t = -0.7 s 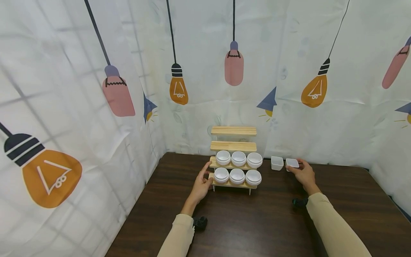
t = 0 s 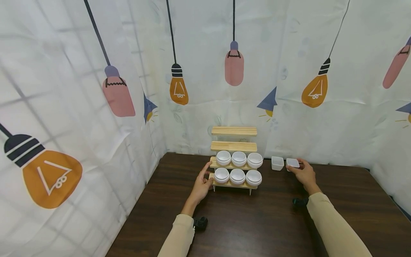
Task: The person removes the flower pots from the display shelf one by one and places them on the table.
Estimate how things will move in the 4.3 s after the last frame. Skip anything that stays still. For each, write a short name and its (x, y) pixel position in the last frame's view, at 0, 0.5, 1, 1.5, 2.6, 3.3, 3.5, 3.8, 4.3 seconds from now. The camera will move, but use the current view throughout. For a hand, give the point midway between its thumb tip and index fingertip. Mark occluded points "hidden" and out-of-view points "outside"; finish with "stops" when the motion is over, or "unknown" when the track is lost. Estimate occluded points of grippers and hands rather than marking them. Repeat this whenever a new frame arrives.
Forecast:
right hand: (288, 163) (288, 163) (289, 163) (289, 163) (291, 166) (293, 172) (290, 172) (282, 169) (268, 167)

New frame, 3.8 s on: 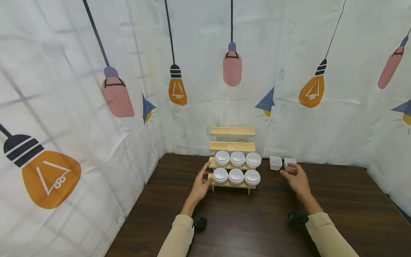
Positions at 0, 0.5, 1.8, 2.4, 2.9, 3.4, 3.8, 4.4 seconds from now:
right hand: (280, 169) (266, 166) (248, 159) stops

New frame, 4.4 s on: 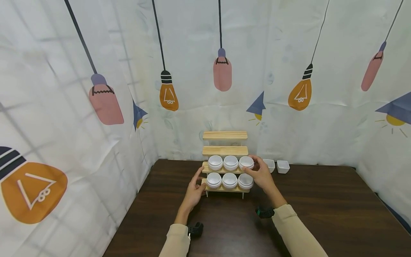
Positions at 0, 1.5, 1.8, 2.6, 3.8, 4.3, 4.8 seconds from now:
round white pot: (246, 163) (249, 165) (250, 165) (254, 166) (261, 170) (263, 172) (266, 174)
right hand: (240, 163) (244, 164) (244, 164) (248, 165) (256, 169) (257, 171) (262, 173)

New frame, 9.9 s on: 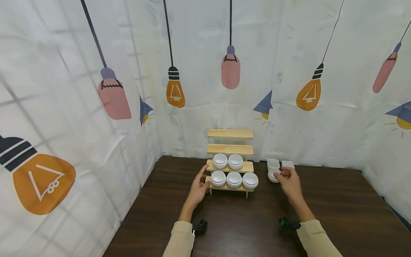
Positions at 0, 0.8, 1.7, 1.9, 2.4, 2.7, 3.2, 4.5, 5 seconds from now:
right hand: (274, 172) (246, 163) (235, 160) (233, 160) (231, 160) (230, 161) (230, 161) (234, 159) (236, 159)

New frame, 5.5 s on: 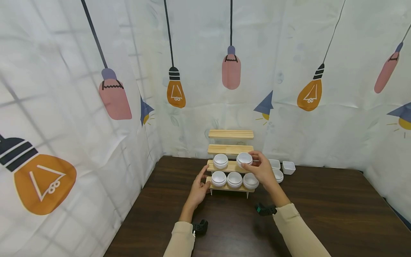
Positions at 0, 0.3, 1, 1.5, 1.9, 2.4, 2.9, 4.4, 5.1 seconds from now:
round white pot: (244, 160) (246, 161) (251, 162) (255, 162) (259, 164) (263, 166) (269, 170) (285, 177) (290, 178)
right hand: (240, 160) (242, 161) (247, 162) (251, 162) (255, 164) (259, 166) (265, 169) (282, 177) (287, 177)

